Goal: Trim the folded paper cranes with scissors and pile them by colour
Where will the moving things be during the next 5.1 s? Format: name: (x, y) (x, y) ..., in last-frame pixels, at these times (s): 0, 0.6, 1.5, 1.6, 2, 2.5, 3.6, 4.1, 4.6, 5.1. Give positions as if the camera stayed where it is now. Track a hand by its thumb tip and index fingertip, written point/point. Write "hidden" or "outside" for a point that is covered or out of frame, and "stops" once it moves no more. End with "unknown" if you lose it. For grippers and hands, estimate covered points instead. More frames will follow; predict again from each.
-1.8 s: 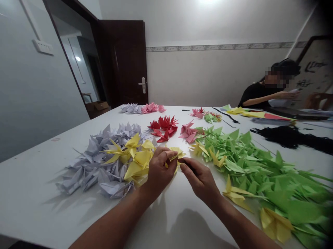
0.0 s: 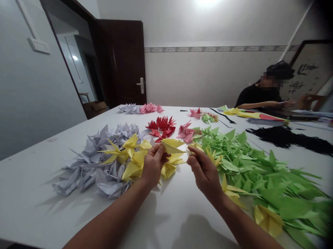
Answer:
small black scissors: (193, 154) (188, 163) (201, 158) (201, 159) (201, 155) (201, 155) (199, 158) (191, 161) (184, 164) (188, 168)
yellow paper crane: (172, 146) (180, 154) (173, 160) (173, 160) (173, 160) (173, 160) hidden hidden hidden hidden
yellow paper crane: (197, 148) (197, 148) (197, 148) (196, 150) (192, 147) (188, 155) (185, 160) (169, 150) (175, 152) (181, 158)
left hand: (166, 145)/(164, 147) (174, 151)/(172, 149) (160, 146)/(157, 142) (160, 147)/(157, 143) (166, 151)/(164, 146) (168, 152)/(169, 150) (185, 166)/(185, 157) (174, 151)/(173, 149) (178, 157)/(178, 153) (184, 160)/(183, 150)
right hand: (192, 159)/(188, 150) (182, 163)/(177, 158) (198, 159)/(197, 156) (199, 159)/(197, 157) (199, 154)/(195, 150) (197, 152)/(194, 151) (190, 156)/(190, 152) unknown

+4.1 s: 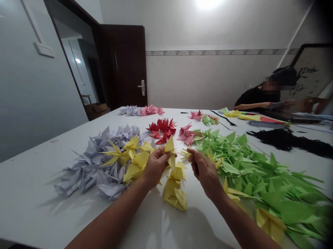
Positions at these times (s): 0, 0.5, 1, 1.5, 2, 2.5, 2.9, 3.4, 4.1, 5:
small black scissors: (192, 162) (185, 165) (188, 169) (189, 170) (188, 162) (198, 157) (201, 157) (195, 155) (192, 159) (192, 158)
yellow paper crane: (170, 151) (175, 153) (182, 159) (183, 161) (165, 144) (168, 149) (168, 159) (160, 158) stops
left hand: (175, 152)/(174, 150) (179, 158)/(179, 153) (185, 161)/(184, 151) (184, 164)/(182, 151) (168, 148)/(170, 149) (172, 149)/(170, 151) (169, 153)/(164, 143) (202, 217)/(207, 208) (185, 180)/(191, 178) (186, 177)/(191, 179)

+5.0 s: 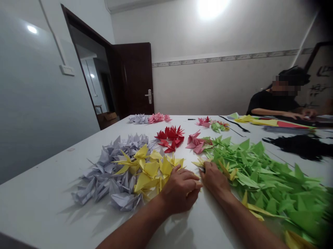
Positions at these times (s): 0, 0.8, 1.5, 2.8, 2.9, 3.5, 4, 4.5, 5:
small black scissors: (203, 168) (203, 172) (195, 174) (230, 161) (233, 165) (225, 164) (208, 173) (193, 175) (193, 175)
yellow paper crane: (200, 165) (192, 164) (183, 160) (179, 167) (179, 167) hidden hidden hidden hidden
yellow paper crane: (228, 172) (228, 172) (228, 172) (228, 172) (228, 174) (210, 163) (181, 165) (184, 163) (185, 162)
left hand: (199, 189)/(204, 191) (189, 169)/(189, 164) (187, 164)/(185, 161) (170, 164)/(180, 160) (178, 169)/(187, 166) (190, 177)/(196, 167) (187, 166)/(188, 165) (189, 165)/(188, 163) (187, 166)/(185, 165)
right hand: (202, 169)/(203, 167) (193, 172)/(191, 169) (190, 173)/(186, 170) (218, 162)/(221, 158) (224, 166)/(229, 167) (215, 161)/(215, 161) (196, 172)/(195, 170) (189, 175)/(184, 176) (190, 173)/(188, 180)

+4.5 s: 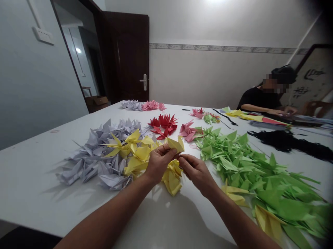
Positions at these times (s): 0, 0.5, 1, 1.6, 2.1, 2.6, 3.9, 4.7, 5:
small black scissors: (182, 159) (182, 159) (191, 159) (193, 159) (199, 153) hidden (188, 162) stops
yellow paper crane: (176, 145) (176, 146) (178, 147) (178, 157) (174, 160) hidden hidden hidden hidden
yellow paper crane: (234, 194) (234, 194) (234, 194) (234, 194) (234, 194) (234, 194) (173, 146) (181, 159) (183, 161)
left hand: (180, 149)/(179, 148) (177, 151)/(175, 150) (174, 156)/(179, 160) (177, 155)/(178, 150) (168, 148)/(170, 142) (187, 172)/(196, 174) (177, 149)/(172, 152) (177, 160)/(181, 163) (180, 161)/(185, 165)
right hand: (178, 158)/(174, 160) (179, 157)/(177, 164) (183, 158)/(182, 159) (185, 156)/(183, 155) (190, 151)/(189, 149) unknown

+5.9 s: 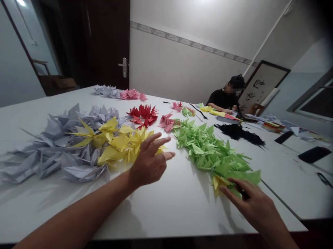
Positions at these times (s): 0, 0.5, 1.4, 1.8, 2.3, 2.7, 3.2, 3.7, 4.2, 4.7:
small black scissors: (239, 190) (192, 158) (166, 156) (166, 153) (167, 147) (175, 144) (173, 153) (173, 150) (166, 147) (160, 136)
yellow paper crane: (220, 184) (172, 159) (161, 147) (162, 146) (155, 138) (153, 134) (148, 135) (143, 135) stops
left hand: (162, 158)/(173, 156) (167, 159)/(166, 140) (159, 146)/(162, 140) (160, 146)/(161, 142) (158, 143)/(156, 142) (155, 136)/(151, 138) (148, 133)/(142, 124) (169, 173)/(179, 172) (163, 165)/(164, 158) (151, 153)/(151, 151)
right hand: (222, 189)/(226, 181) (183, 155)/(180, 154) (162, 150)/(163, 162) (165, 149)/(165, 159) (166, 150)/(161, 146) (172, 146)/(169, 140) (165, 152)/(165, 146) (167, 145)/(167, 148) (159, 139)/(159, 144) (155, 132)/(154, 133)

